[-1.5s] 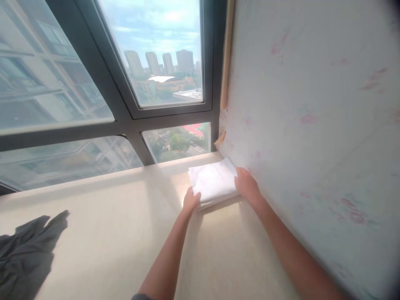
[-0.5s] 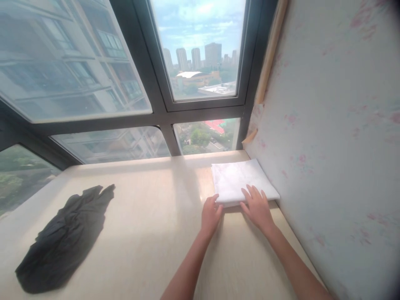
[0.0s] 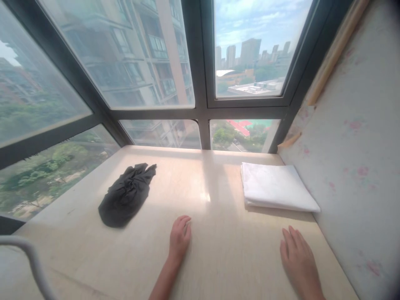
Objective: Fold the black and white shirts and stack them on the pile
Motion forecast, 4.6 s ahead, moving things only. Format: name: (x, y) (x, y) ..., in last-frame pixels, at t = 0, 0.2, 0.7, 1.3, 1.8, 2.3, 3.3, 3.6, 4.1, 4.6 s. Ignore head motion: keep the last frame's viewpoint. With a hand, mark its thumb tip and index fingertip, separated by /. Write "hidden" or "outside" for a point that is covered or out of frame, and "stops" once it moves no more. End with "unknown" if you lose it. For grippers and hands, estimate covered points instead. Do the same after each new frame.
black sleeveless shirt: (127, 196) (127, 196) (136, 199) (205, 232) (201, 235) (211, 230) (192, 236) (205, 232) (219, 244) (214, 254)
left hand: (188, 223)/(192, 220) (159, 219)/(154, 213) (158, 217)/(154, 211) (207, 261)/(208, 257) (174, 223)/(180, 221) (200, 215)/(206, 211) (178, 200)/(182, 202) (186, 222)/(187, 213) (180, 218)/(182, 218) (167, 219)/(166, 215)
right hand: (283, 244)/(283, 231) (265, 247)/(264, 233) (257, 245)/(254, 231) (236, 271)/(227, 248) (232, 256)/(228, 255) (228, 268)/(230, 273) (248, 169)/(248, 161) (248, 197)/(247, 192) (287, 225)/(279, 215) (306, 252)/(295, 240)

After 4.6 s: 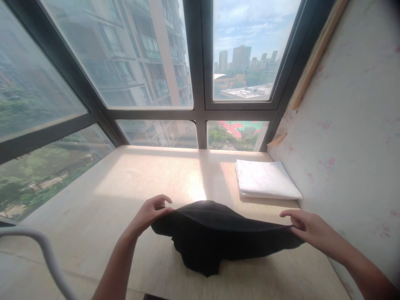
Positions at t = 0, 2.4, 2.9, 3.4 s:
black sleeveless shirt: (216, 235) hidden (197, 207) (202, 224)

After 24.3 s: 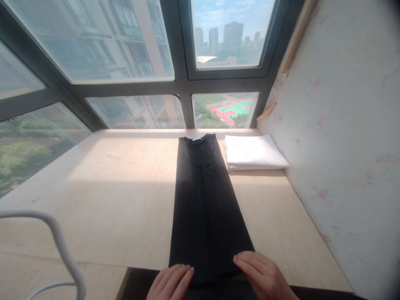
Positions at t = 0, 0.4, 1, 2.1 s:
black sleeveless shirt: (206, 208) (204, 212) (203, 186) (203, 185)
right hand: (250, 269)/(233, 262) (253, 250)/(232, 250) (222, 169)/(216, 170) (208, 174)/(204, 173)

